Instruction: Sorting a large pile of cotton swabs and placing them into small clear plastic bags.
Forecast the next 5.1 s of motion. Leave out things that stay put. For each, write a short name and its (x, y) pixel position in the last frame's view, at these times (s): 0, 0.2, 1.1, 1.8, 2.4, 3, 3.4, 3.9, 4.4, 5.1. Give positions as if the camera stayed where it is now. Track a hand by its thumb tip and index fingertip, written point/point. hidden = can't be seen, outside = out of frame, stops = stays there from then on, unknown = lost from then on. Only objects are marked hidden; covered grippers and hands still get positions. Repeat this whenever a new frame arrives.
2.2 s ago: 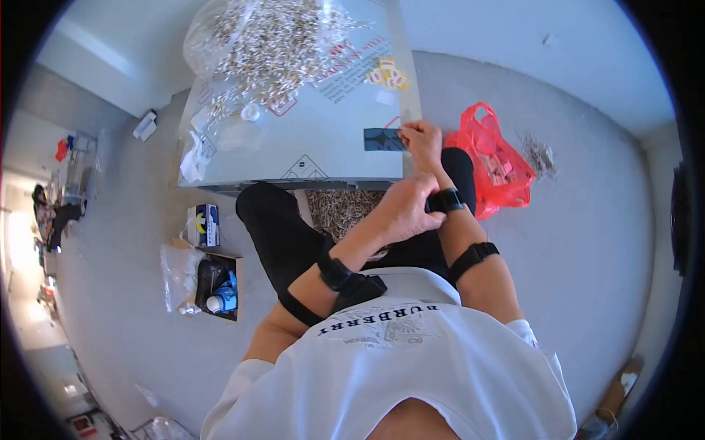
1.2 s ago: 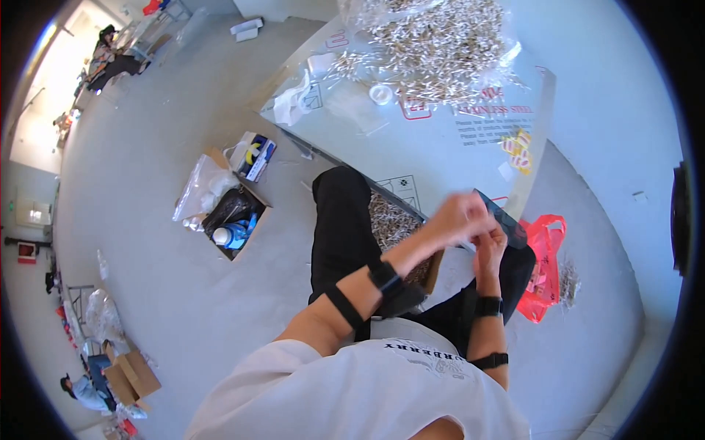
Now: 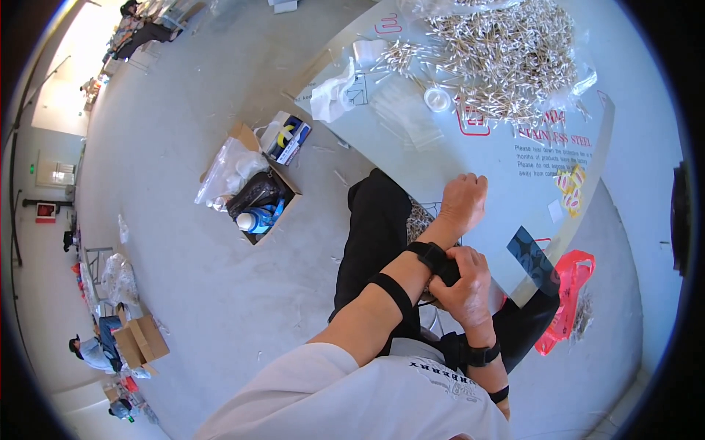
small clear plastic bag: hidden hidden (424, 133) (435, 133) (428, 144) (451, 153) (482, 196) (521, 219) (526, 269) (529, 293)
left hand: (478, 195)/(478, 190) (483, 194)/(480, 193) (412, 121)/(404, 117) (432, 133)/(432, 128) (418, 118)/(419, 121) (440, 134)/(442, 135) (430, 100)/(426, 100) (480, 163)/(469, 160) (524, 263)/(518, 265) (528, 287)/(525, 286)
right hand: (441, 276)/(451, 258) (440, 277)/(450, 259) (476, 258)/(479, 251) (482, 238)/(503, 213) (468, 186)/(467, 177) (464, 166)/(469, 150) (485, 206)/(481, 208) (526, 233)/(521, 229) (524, 278)/(518, 278) (536, 298)/(532, 301)

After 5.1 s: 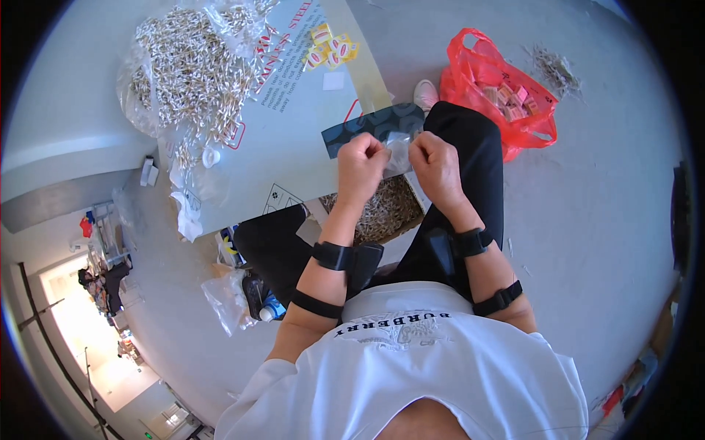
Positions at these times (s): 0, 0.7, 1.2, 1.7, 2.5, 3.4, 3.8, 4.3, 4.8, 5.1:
small clear plastic bag: (399, 152) (438, 97) (433, 101) (432, 105) (409, 121) (364, 118) (357, 119) (369, 109) stops
left hand: (390, 151)/(385, 154) (422, 89)/(424, 84) (413, 95)/(418, 92) (413, 102)/(418, 99) (378, 109)/(377, 108) (245, 112)/(232, 101) (244, 118)/(244, 110) (306, 178)/(312, 181) (192, 210)/(184, 210) (195, 229)/(192, 231)
right hand: (410, 145)/(415, 150) (434, 106)/(434, 110) (435, 111)/(433, 116) (436, 114)/(436, 120) (390, 141)/(398, 146) (328, 157)/(339, 158) (323, 145)/(332, 147) (342, 120)/(349, 125) (342, 121)/(347, 126) (339, 125)/(344, 128)

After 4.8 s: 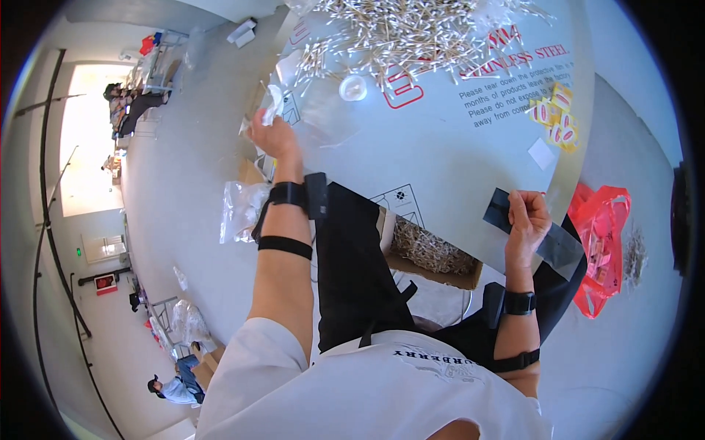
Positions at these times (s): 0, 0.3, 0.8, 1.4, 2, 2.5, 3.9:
crumpled white tissue: (271, 104) (251, 120) (443, 90) (444, 213) (505, 90) (427, 253) (271, 117)
left hand: (279, 116)/(269, 110) (264, 133)/(259, 132) (421, 110)/(431, 98) (424, 214)/(429, 213) (482, 91)/(493, 87) (414, 246)/(419, 247) (319, 85)/(313, 75)
right hand: (516, 191)/(515, 199) (510, 190)/(511, 197) (508, 190)/(510, 200) (512, 189)/(513, 200) (511, 189)/(511, 198) (512, 189)/(513, 198) (505, 135)/(510, 140)

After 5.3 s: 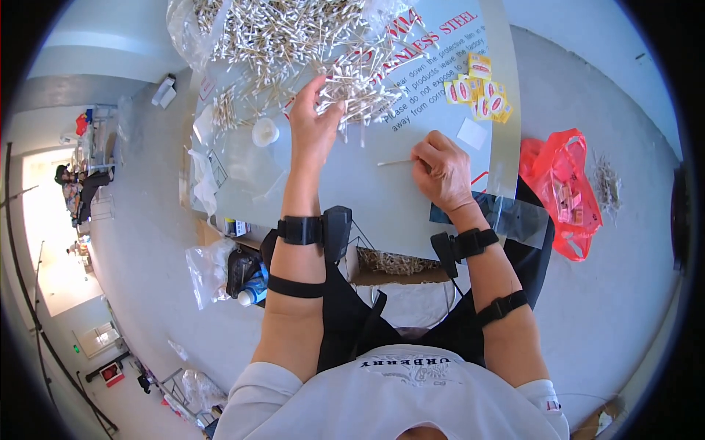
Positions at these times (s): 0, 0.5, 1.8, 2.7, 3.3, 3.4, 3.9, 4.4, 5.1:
clump of cotton swabs: (359, 92) (365, 92) (365, 92) (365, 92) (365, 92) (365, 92) (365, 92) (365, 92) (372, 85)
left hand: (341, 105)/(324, 80) (349, 122)/(332, 104) (391, 81)/(390, 82) (415, 257)/(413, 255) (411, 273)/(409, 266) (404, 266)/(404, 263) (396, 247)/(393, 252) (397, 158)/(396, 152) (386, 112)/(375, 100)

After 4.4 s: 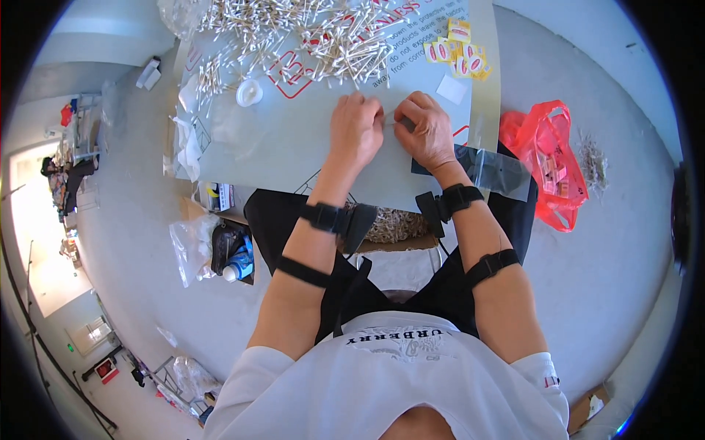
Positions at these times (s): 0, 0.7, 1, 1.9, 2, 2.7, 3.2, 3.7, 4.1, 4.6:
clump of cotton swabs: (350, 49) (349, 41) (343, 38) (335, 38) stops
small row of cotton swabs: (377, 123) (377, 123) (380, 121) (391, 116) (385, 117) (385, 125) (379, 126) stops
left hand: (376, 116)/(374, 109) (364, 72)/(353, 61) (375, 86)/(374, 82) (375, 117)/(375, 103) (369, 126)/(367, 104) (380, 135)/(371, 107) (339, 72)/(327, 59) (339, 73)/(336, 78) (338, 102)/(347, 94) (353, 117)/(355, 110)
right hand: (403, 124)/(403, 119) (401, 125)/(403, 119) (399, 126)/(403, 120) (423, 115)/(419, 97) (421, 114)/(416, 90) (407, 113)/(406, 106) (406, 113)/(406, 112) (406, 112)/(408, 112) (404, 117)/(406, 115) (400, 110)/(405, 101)

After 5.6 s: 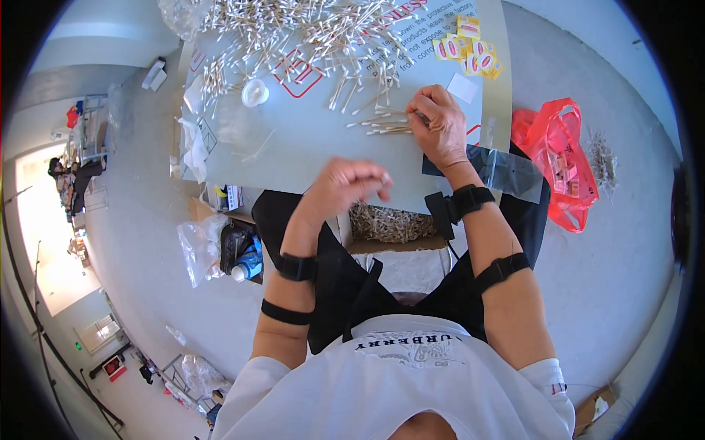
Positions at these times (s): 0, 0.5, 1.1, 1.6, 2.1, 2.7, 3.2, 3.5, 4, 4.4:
left hand: (379, 182)/(384, 185) (374, 96)/(367, 95) (342, 93)/(342, 90) (383, 57)/(378, 55) (334, 82)/(342, 85) (345, 114)/(344, 108) (352, 91)/(347, 87) (343, 99)/(338, 88) (351, 85)/(348, 74) (326, 35)/(323, 24)
right hand: (417, 114)/(415, 113) (414, 120)/(415, 115) (409, 118)/(417, 112) (413, 116)/(420, 114) (419, 105)/(423, 104) stops

